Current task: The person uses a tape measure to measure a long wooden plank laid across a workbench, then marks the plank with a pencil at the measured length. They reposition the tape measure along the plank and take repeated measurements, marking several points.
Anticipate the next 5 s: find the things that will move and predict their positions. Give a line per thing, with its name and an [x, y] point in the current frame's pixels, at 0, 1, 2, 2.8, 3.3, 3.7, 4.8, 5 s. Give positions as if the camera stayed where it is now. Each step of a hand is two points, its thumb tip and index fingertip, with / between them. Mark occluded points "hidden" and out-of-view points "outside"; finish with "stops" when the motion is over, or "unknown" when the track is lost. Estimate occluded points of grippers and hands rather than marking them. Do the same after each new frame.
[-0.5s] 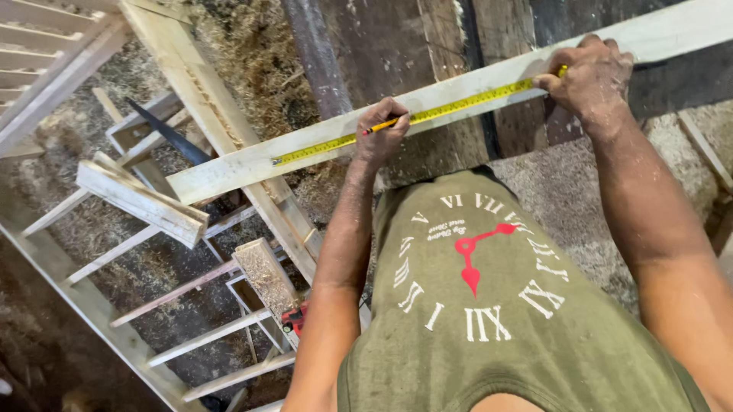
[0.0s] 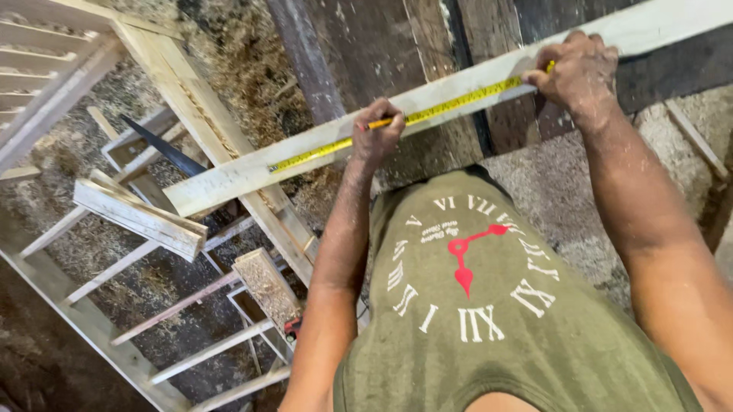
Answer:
yellow tape measure: [421, 114] [574, 82] [560, 72] [566, 78] [571, 76] [555, 81] [568, 72] [569, 69]
yellow pencil: [381, 122] [386, 174] [377, 170] [382, 171] [387, 168] [392, 164] [395, 160] [397, 157]
left hand: [400, 114]/[396, 114] [385, 145]/[372, 143] [386, 134]/[375, 135] [391, 136]/[381, 136] [398, 133]/[385, 133] [400, 128]/[386, 129] stops
right hand: [525, 82]/[541, 73] [702, 43]/[710, 44] [708, 29]/[721, 19] [709, 44]/[724, 33] [707, 36]/[714, 29] [669, 35]/[660, 56] [701, 29]/[709, 36] [702, 24]/[709, 26]

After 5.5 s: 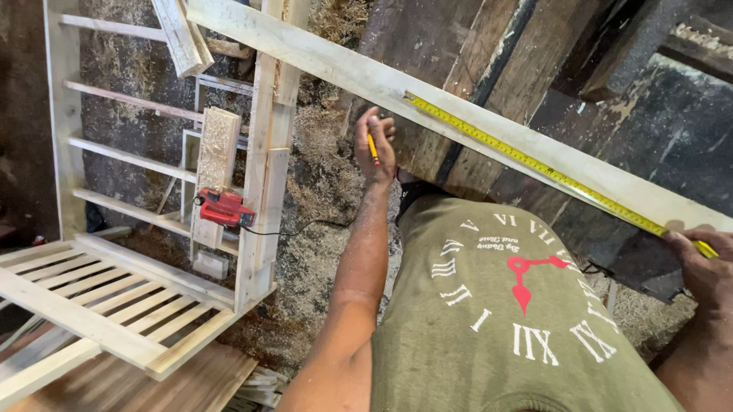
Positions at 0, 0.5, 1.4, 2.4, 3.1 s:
yellow tape measure: [550, 173] [568, 132] [587, 131] [574, 133] [558, 160]
yellow pencil: [372, 147] [325, 133] [431, 163] [437, 152] [432, 174]
left hand: [374, 120]/[376, 111] [311, 102]/[302, 93] [450, 140]/[444, 126] [463, 143]/[434, 116] [454, 159]/[428, 138]
right hand: [670, 236]/[673, 242] [678, 231]/[673, 240] [673, 250]/[682, 249] [668, 236]/[669, 240] [671, 217]/[672, 221]

